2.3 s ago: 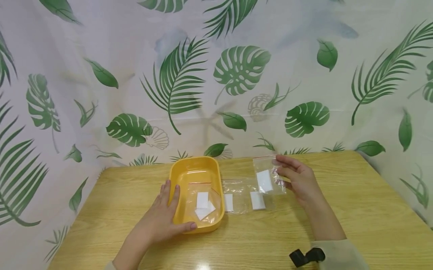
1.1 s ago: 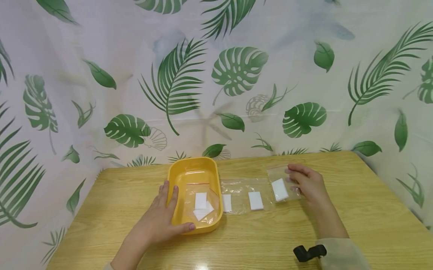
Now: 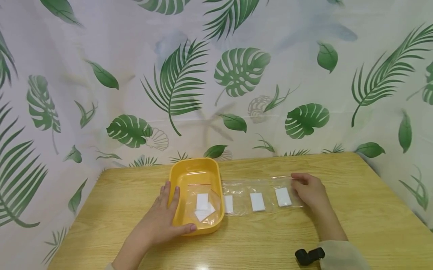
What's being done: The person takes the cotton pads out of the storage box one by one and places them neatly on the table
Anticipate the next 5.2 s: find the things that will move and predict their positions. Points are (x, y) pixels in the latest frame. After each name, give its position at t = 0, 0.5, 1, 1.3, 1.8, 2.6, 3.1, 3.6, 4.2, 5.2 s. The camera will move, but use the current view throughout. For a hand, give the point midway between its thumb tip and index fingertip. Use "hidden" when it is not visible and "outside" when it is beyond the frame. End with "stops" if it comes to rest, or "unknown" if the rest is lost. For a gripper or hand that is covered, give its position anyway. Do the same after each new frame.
right hand: (292, 174) (290, 175) (286, 171) (277, 165) (253, 158) (233, 162) (226, 167) (217, 170) (213, 170) (210, 176)

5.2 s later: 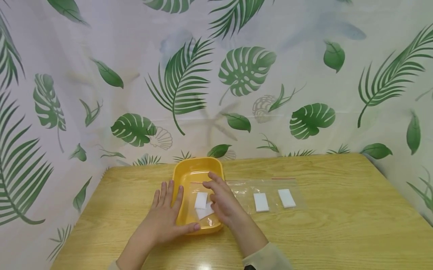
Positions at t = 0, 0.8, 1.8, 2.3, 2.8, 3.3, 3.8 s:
cotton pad in clear zip bag: (201, 200) (191, 202) (198, 194) (233, 194) (258, 194) (275, 188) (286, 187)
right hand: (213, 175) (204, 179) (215, 175) (244, 174) (265, 172) (286, 166) (295, 165)

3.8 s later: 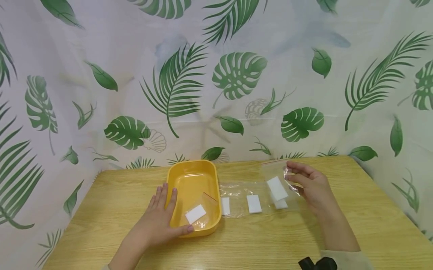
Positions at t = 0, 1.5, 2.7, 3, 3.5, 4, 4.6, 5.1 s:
cotton pad in clear zip bag: (277, 187) (299, 194) (308, 198) stops
right hand: (287, 166) (307, 170) (310, 175) (312, 176) (313, 180) (303, 172) (268, 168) (228, 174)

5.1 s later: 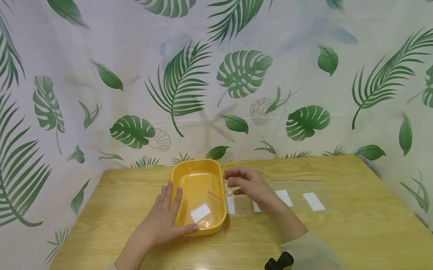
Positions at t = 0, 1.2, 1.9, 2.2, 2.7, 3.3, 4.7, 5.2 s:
cotton pad in clear zip bag: (201, 212) (201, 213) (211, 192) (223, 197) (229, 212) (229, 214) (255, 197) (285, 197)
right hand: (233, 173) (214, 190) (225, 174) (235, 169) (231, 176) (228, 183) (261, 176) (285, 176)

